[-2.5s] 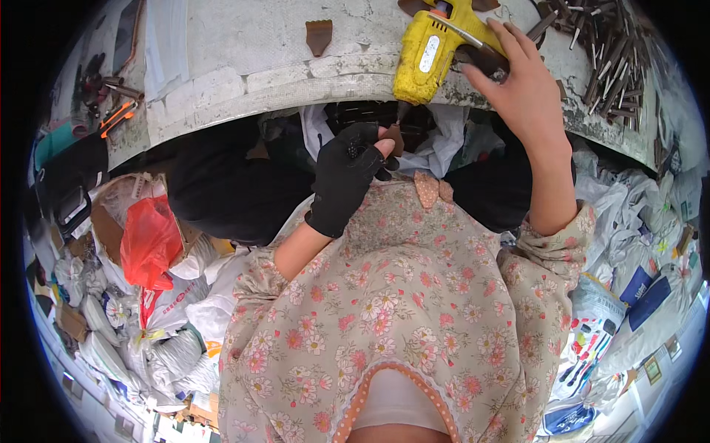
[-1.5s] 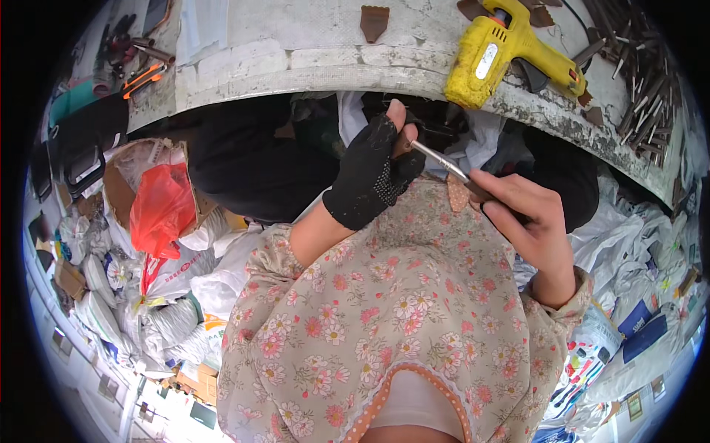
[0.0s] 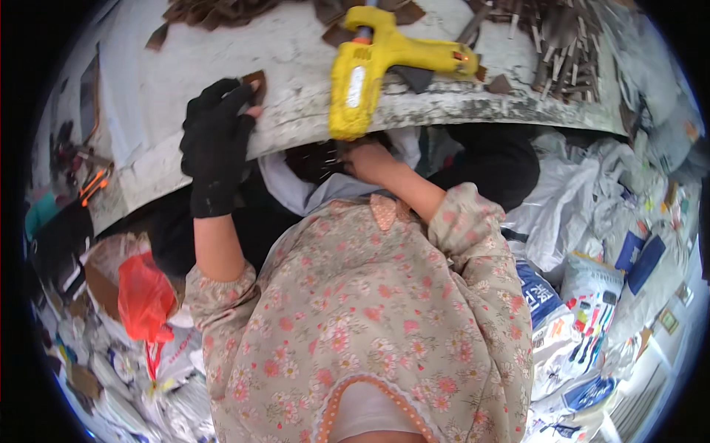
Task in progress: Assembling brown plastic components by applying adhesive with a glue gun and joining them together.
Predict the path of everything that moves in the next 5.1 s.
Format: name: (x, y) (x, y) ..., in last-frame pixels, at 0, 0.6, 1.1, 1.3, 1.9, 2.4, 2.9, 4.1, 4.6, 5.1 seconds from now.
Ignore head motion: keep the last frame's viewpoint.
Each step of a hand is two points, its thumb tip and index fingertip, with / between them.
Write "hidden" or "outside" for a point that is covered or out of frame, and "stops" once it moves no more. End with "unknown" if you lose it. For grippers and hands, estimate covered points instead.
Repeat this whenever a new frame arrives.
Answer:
brown plastic head: (255, 85) (317, 177) (344, 172) (345, 169) (342, 174) (307, 197) (315, 221) hidden hidden hidden
brown handle with metal ferrule: hidden (479, 13) (450, 40) (429, 54) (420, 55) (374, 211) (365, 230) hidden hidden hidden
brown plastic head: hidden hidden hidden hidden hidden hidden hidden hidden (245, 131) (341, 173)
brown handle with metal ferrule: hidden hidden hidden hidden hidden hidden hidden hidden outside (437, 61)
left hand: (250, 110)/(250, 79) (306, 171)/(316, 170) (335, 176)/(337, 167) (335, 171)/(339, 162) (327, 175)/(331, 168) (290, 161)/(311, 186) (299, 185)/(315, 201) outside (231, 132)/(241, 126) (331, 179)/(338, 169)
right hand: (351, 161)/(342, 156) (490, 24)/(486, 9) (444, 69)/(445, 33) (429, 73)/(435, 33) (418, 77)/(419, 34) (409, 230)/(379, 205) (404, 255)/(365, 233) (411, 190)/(392, 170) outside (414, 77)/(434, 28)

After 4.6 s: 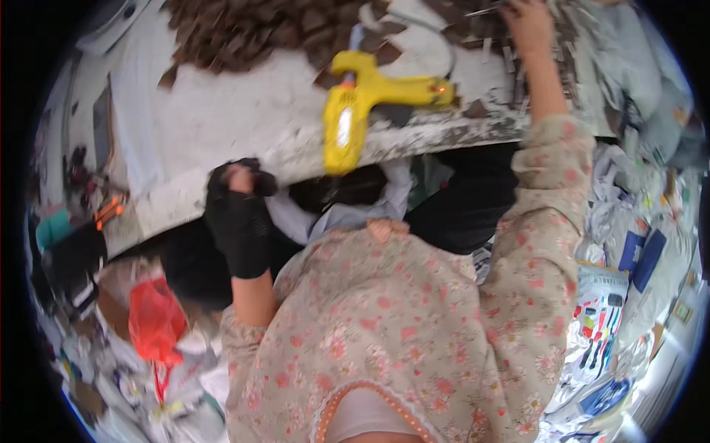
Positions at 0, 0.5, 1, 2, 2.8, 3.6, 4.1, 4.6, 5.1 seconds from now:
brown plastic head: (251, 168) (338, 203) (340, 199) (309, 235) (321, 197) hidden hidden hidden hidden
brown handle with metal ferrule: (497, 9) (415, 94) (419, 96) (357, 241) (355, 199) hidden hidden hidden hidden
brown plastic head: hidden hidden hidden hidden hidden (254, 67) (327, 205) (341, 201) (337, 201)
brown handle with metal ferrule: hidden hidden hidden hidden hidden hidden (488, 11) (410, 96) (407, 94)
left hand: (239, 169)/(247, 164) (329, 209)/(335, 200) (328, 200)/(336, 195) (303, 216)/(305, 229) (307, 231)/(306, 222) (247, 73)/(244, 59) (321, 212)/(317, 200) (336, 204)/(335, 194) (326, 202)/(326, 194)
right hand: (508, 8)/outside (395, 111)/(409, 63) (404, 112)/(406, 68) (389, 252)/(356, 233) (360, 205)/(354, 194) (466, 44)/(465, 33) (481, 19)/(482, 3) (400, 118)/(409, 71) (401, 110)/(398, 69)

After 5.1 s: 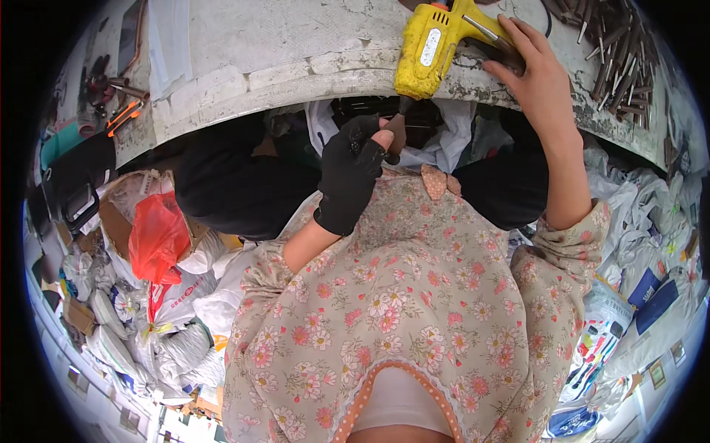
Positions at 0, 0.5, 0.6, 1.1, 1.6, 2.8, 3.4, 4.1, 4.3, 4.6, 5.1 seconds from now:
brown plastic head: (396, 133) (370, 149) (369, 151) (362, 169) (368, 132) hidden hidden hidden hidden hidden hidden
brown handle with metal ferrule: (501, 43) (428, 175) (428, 178) (407, 186) (406, 146) hidden hidden hidden hidden hidden hidden
brown plastic head: hidden hidden hidden hidden hidden (383, 131) (400, 130) (361, 145) (358, 150) (368, 169) (370, 171)
brown handle with metal ferrule: hidden hidden hidden hidden hidden hidden (496, 42) (436, 153) (428, 177) (420, 186) (406, 179)
left hand: (384, 132)/(384, 123) (350, 111)/(366, 140) (355, 115)/(369, 139) (348, 134)/(359, 148) (377, 175)/(377, 167) (368, 135)/(365, 119) (390, 134)/(390, 126) (340, 113)/(360, 126) (343, 114)/(363, 140) (363, 133)/(358, 151) (371, 174)/(371, 164)
right hand: (490, 57)/(497, 15) (453, 199)/(433, 165) (452, 202)/(431, 168) (433, 213)/(403, 180) (411, 157)/(403, 141) outside (481, 62)/(502, 14) (460, 180)/(442, 140) (456, 201)/(435, 169) (454, 207)/(427, 178) (426, 190)/(405, 165)

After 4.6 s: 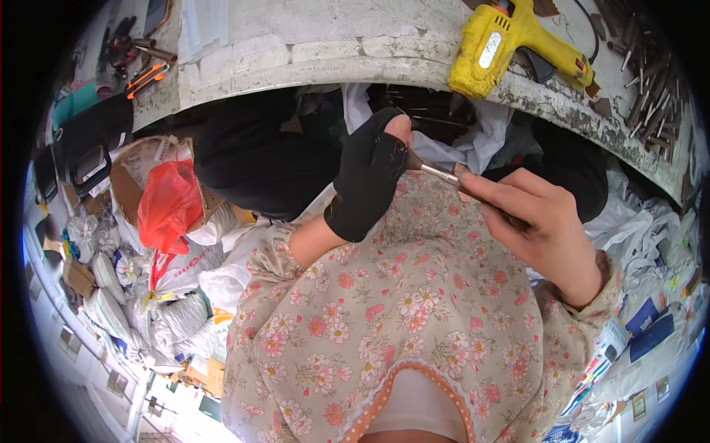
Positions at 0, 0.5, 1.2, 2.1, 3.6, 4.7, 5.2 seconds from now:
brown handle with metal ferrule: (464, 185) (443, 175) hidden hidden hidden hidden hidden
brown plastic head: hidden hidden hidden (435, 132) (407, 147) hidden hidden
brown handle with metal ferrule: hidden hidden hidden (558, 41) (468, 181) hidden hidden
left hand: (411, 122)/(401, 140) (408, 164)/(410, 154) outside (425, 133)/(428, 122) (401, 112)/(406, 136) outside outside
right hand: (492, 211)/(473, 178) (461, 189)/(445, 161) (465, 160)/(455, 152) (560, 61)/(565, 32) (488, 210)/(472, 172) (422, 126)/(414, 108) (634, 59)/(631, 45)

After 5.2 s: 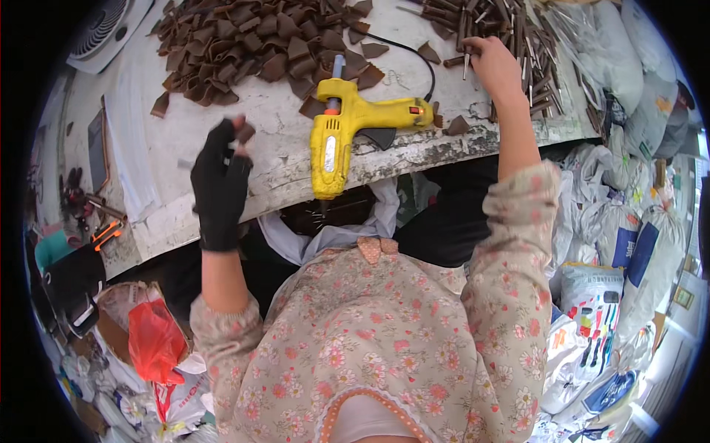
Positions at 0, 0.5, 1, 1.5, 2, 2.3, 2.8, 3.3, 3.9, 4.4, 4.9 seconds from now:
brown plastic head: (244, 133) (317, 222) (330, 222) (325, 225) (307, 245) (318, 256) (305, 242) hidden hidden hidden hidden
brown handle with metal ferrule: (467, 55) (468, 35) (391, 118) (382, 123) (353, 256) (350, 261) (342, 243) hidden hidden hidden hidden
brown plastic head: hidden hidden hidden hidden hidden hidden hidden hidden (299, 216) (327, 227) (330, 221)
brown handle with metal ferrule: hidden hidden hidden hidden hidden hidden hidden hidden (468, 49) (431, 113) (389, 120)
left hand: (242, 147)/(238, 119) (315, 235)/(307, 216) (325, 226)/(322, 219) (316, 225)/(316, 220) (289, 222)/(298, 234) (306, 234)/(316, 244) (315, 254)/(309, 248) (219, 106)/(224, 90) (285, 221)/(286, 210) (318, 231)/(321, 221) (319, 226)/(320, 217)
right hand: (473, 56)/(466, 44) (448, 50)/(448, 37) (384, 140)/(387, 93) (387, 140)/(380, 104) (380, 268)/(353, 250) (375, 272)/(345, 258) (351, 249)/(339, 235) (344, 227)/(338, 218) (458, 53)/(465, 46) (448, 111)/(422, 83) (382, 140)/(388, 94)

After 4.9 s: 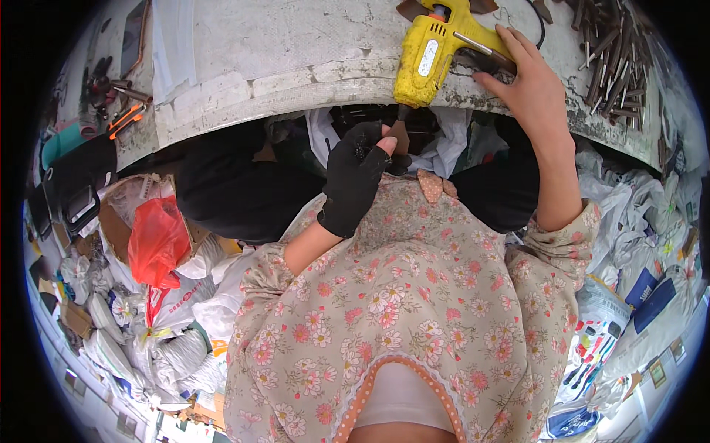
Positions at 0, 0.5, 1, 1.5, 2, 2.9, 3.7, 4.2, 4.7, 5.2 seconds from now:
brown plastic head: (398, 137) (384, 143) (364, 159) (358, 165) hidden hidden hidden hidden hidden hidden
brown handle with metal ferrule: (495, 55) (476, 56) (421, 182) (407, 172) hidden hidden hidden hidden hidden hidden
brown plastic head: hidden hidden hidden hidden hidden (329, 93) (382, 144) (396, 143) (399, 137) (368, 146)
brown handle with metal ferrule: hidden hidden hidden hidden hidden hidden (507, 23) (555, 35) (499, 45) (449, 132)
left hand: (385, 140)/(386, 131) (369, 131)/(379, 133) (351, 126)/(365, 149) (368, 159)/(365, 154) (327, 34)/(323, 16) (329, 114)/(326, 98) (378, 144)/(383, 138) (390, 145)/(389, 135) (394, 137)/(395, 128) (355, 122)/(367, 136)
right hand: (480, 72)/(501, 29) (474, 96)/(480, 52) (451, 206)/(426, 175) (429, 188)/(409, 163) (382, 130)/(382, 121) outside (514, 28)/(520, 17) (542, 38)/(563, 15) (484, 66)/(500, 24) (466, 155)/(454, 117)

